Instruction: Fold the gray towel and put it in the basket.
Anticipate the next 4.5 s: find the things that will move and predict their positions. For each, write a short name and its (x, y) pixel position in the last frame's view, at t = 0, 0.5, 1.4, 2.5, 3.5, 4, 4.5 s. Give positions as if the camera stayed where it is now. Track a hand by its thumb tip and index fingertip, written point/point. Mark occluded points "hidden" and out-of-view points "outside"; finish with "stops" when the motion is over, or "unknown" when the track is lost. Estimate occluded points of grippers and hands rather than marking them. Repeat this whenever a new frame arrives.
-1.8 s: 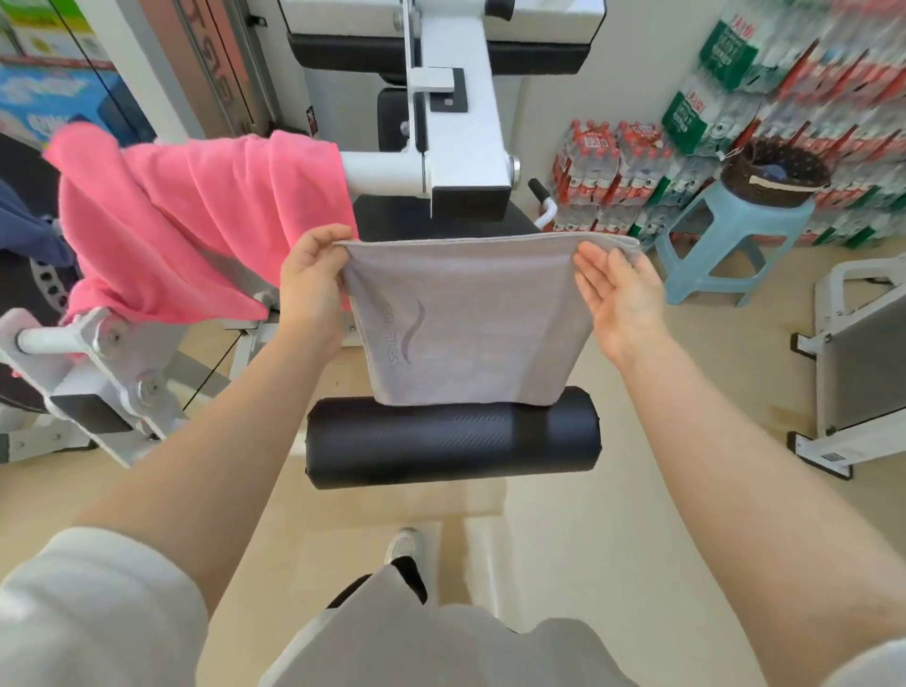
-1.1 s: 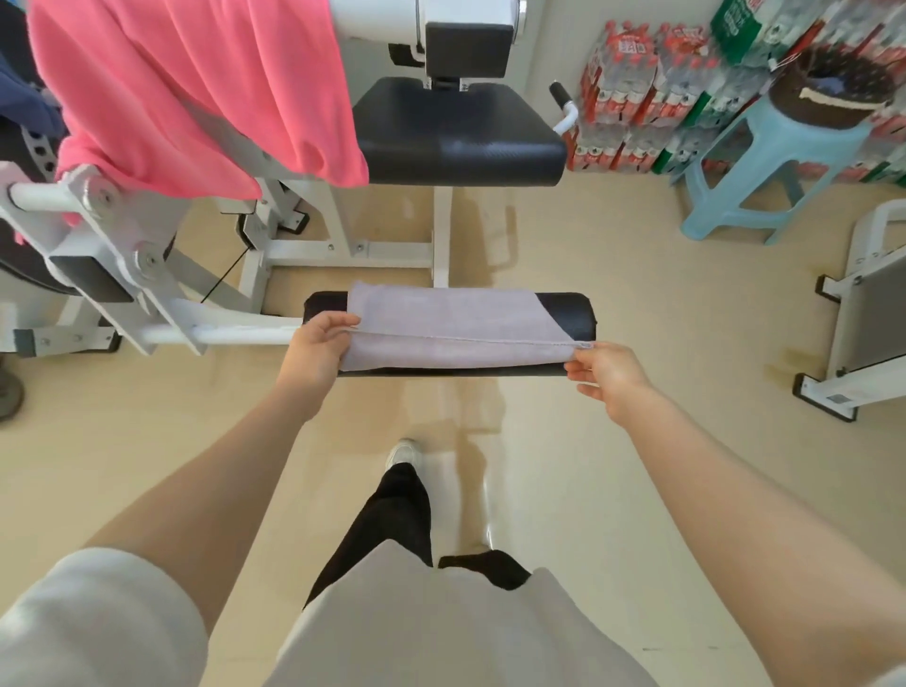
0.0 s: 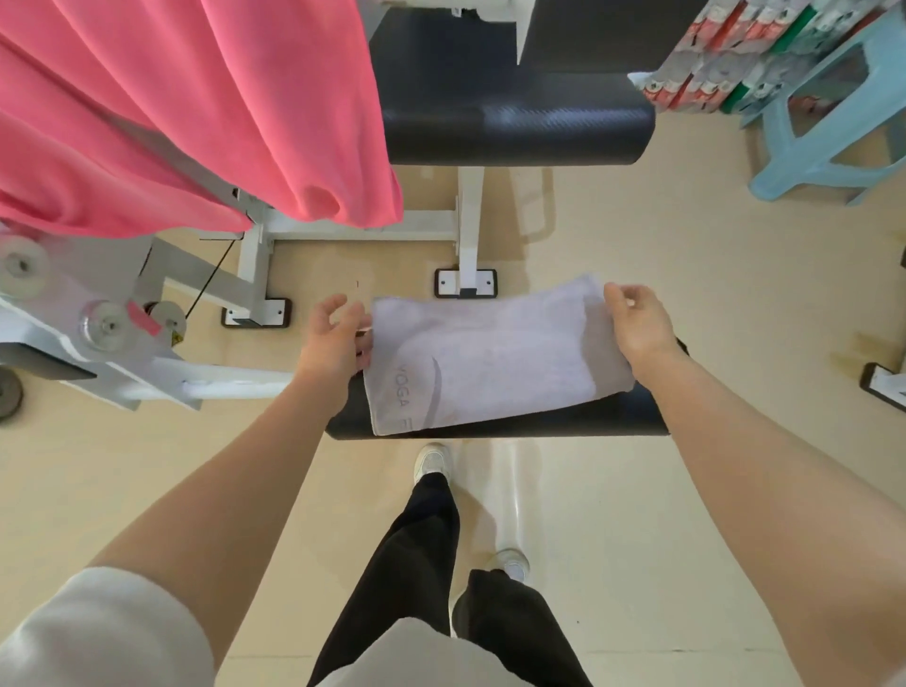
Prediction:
gray towel: (493, 357) (506, 378) (511, 420) (500, 380) (494, 383) (498, 386) (440, 384)
left hand: (358, 305)/(353, 297) (404, 401)/(390, 401) (394, 405)/(401, 413) (383, 350)/(386, 345) (482, 428)/(468, 340) (502, 423)/(508, 326) (431, 363)/(440, 337)
right hand: (612, 283)/(608, 293) (632, 374)/(627, 381) (632, 408)/(637, 415) (624, 323)/(618, 318) (609, 378)/(623, 360) (592, 389)/(580, 367) (440, 385)/(435, 358)

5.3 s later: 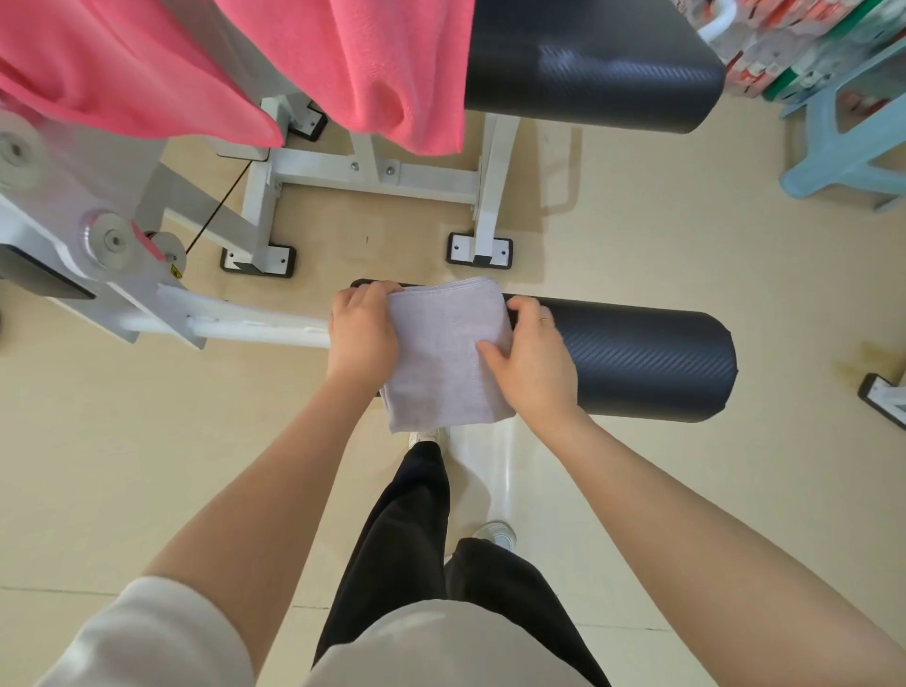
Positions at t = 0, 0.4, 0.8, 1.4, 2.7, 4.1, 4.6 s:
gray towel: (443, 354) (455, 343) (604, 297) outside outside outside outside
left hand: (369, 313)/(393, 284) (371, 310)/(377, 253) (562, 218)/(581, 266) outside outside outside outside
right hand: (485, 336)/(510, 300) (477, 338)/(473, 318) (679, 277)/(628, 259) outside outside outside outside

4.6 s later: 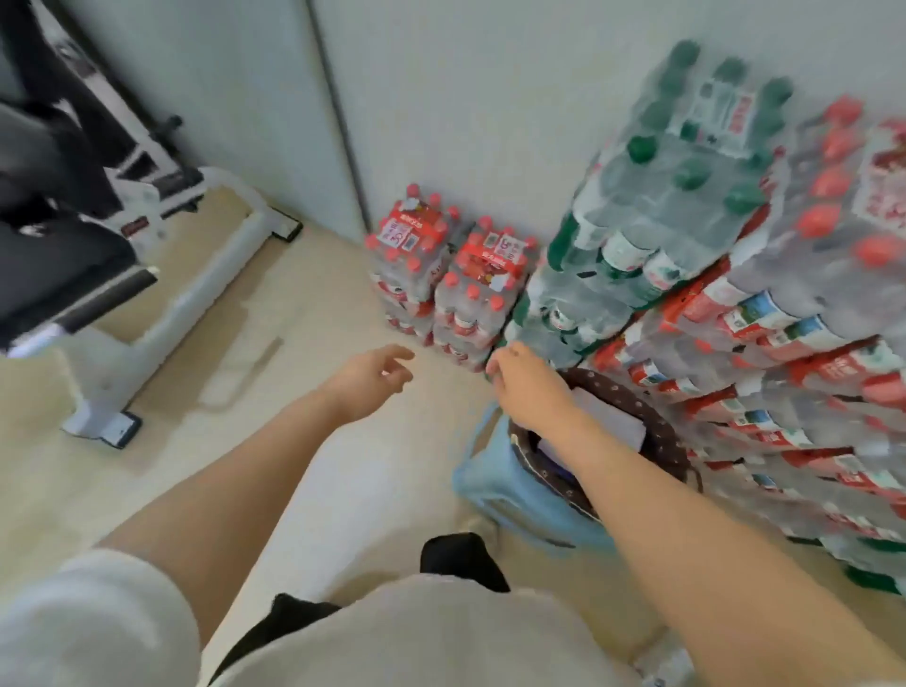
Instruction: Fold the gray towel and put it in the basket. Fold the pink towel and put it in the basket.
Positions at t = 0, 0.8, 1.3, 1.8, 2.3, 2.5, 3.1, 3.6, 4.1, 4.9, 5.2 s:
left hand: (405, 374)/(413, 360) outside outside outside outside outside outside outside outside outside outside
right hand: (501, 374)/(492, 371) outside outside outside outside outside outside outside outside outside outside

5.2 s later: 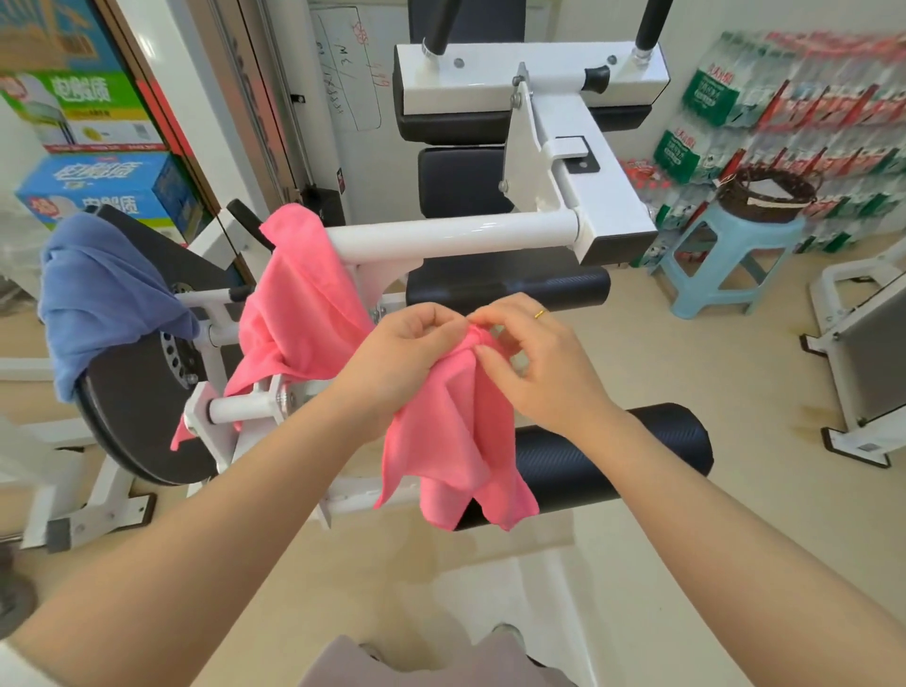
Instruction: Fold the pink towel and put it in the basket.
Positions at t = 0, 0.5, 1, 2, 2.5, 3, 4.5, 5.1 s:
pink towel: (456, 432) (444, 428) (455, 398) (495, 375) (570, 458) (551, 466) (507, 457) (579, 397)
left hand: (468, 323)/(476, 337) (402, 390)/(394, 389) (319, 295)/(322, 287) (445, 288)/(449, 308) (597, 397)/(585, 388) (538, 408)/(527, 377) (497, 395)/(505, 414) (547, 394)/(538, 359)
right hand: (477, 343)/(467, 321) (522, 317)/(491, 317) (553, 368)/(538, 372) (590, 342)/(582, 359) (570, 372)/(571, 374) (619, 369)/(602, 357) (560, 399)/(524, 354) (608, 332)/(601, 342)

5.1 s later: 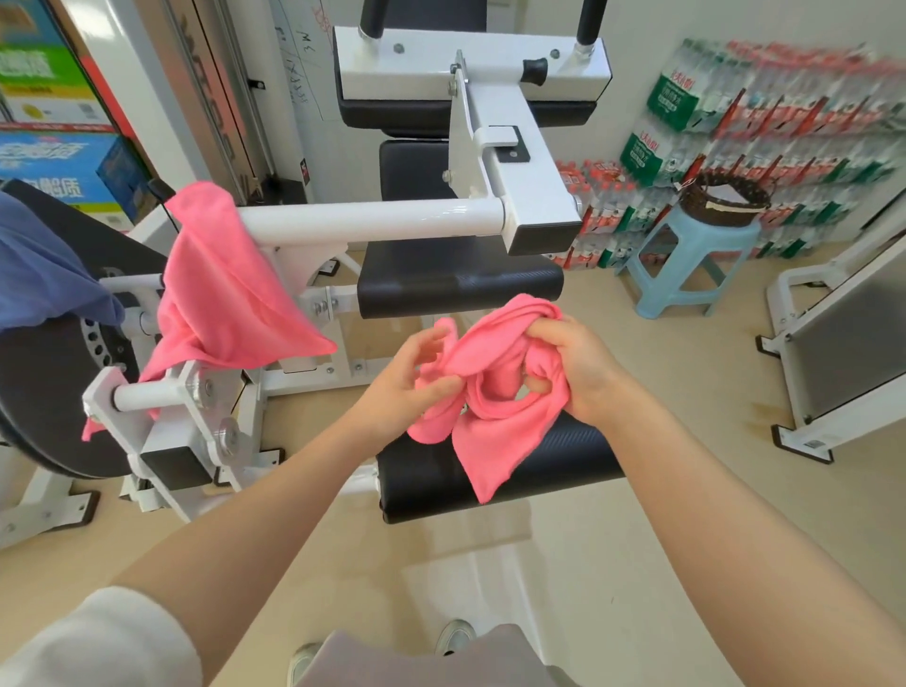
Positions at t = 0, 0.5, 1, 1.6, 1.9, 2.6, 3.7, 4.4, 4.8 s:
pink towel: (498, 385) (519, 391) (471, 420) (468, 428) (489, 439) (481, 402) (428, 396) (462, 349) (479, 449)
left hand: (460, 381)/(456, 346) (437, 382)/(446, 387) (452, 352)/(462, 377) (462, 346)/(492, 342) (482, 356)/(520, 351) (417, 273)/(444, 291) (316, 298)/(336, 322) (351, 323)/(362, 345) (380, 440)/(385, 465)
right hand: (516, 318)/(506, 327) (574, 304)/(565, 317) (505, 338)/(494, 336) (475, 355)/(478, 367) (471, 335)/(501, 355) (543, 363)/(529, 371) (524, 345)/(530, 354) (563, 349)/(550, 327) (580, 465)/(582, 463)

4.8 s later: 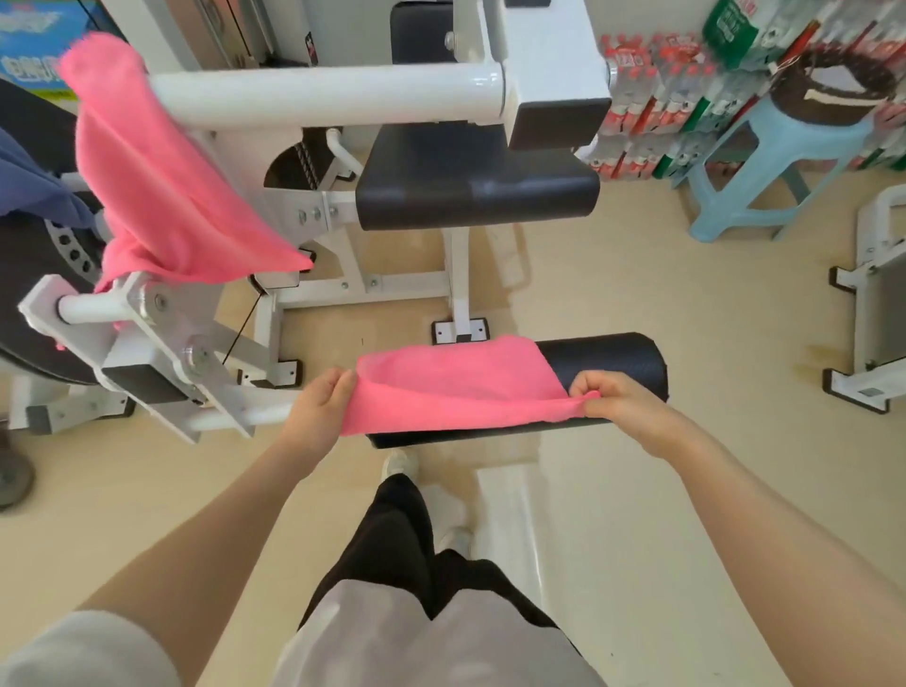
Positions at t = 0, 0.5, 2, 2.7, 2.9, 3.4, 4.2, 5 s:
pink towel: (460, 387) (457, 388) (446, 384) (449, 374) (439, 353) (445, 374) (445, 379) (450, 388)
left hand: (351, 369)/(355, 396) (370, 371)/(372, 395) (412, 376)/(406, 372) (376, 379)/(374, 380) (351, 340)/(360, 352) (354, 359)/(362, 368) (401, 395)/(393, 351) (459, 419)/(447, 351)
right hand: (576, 412)/(578, 411) (564, 393)/(562, 395) (453, 370)/(456, 359) (533, 378)/(536, 369) (522, 336)/(534, 333) (530, 353)/(542, 372) (457, 374)/(465, 330) (539, 388)/(541, 386)

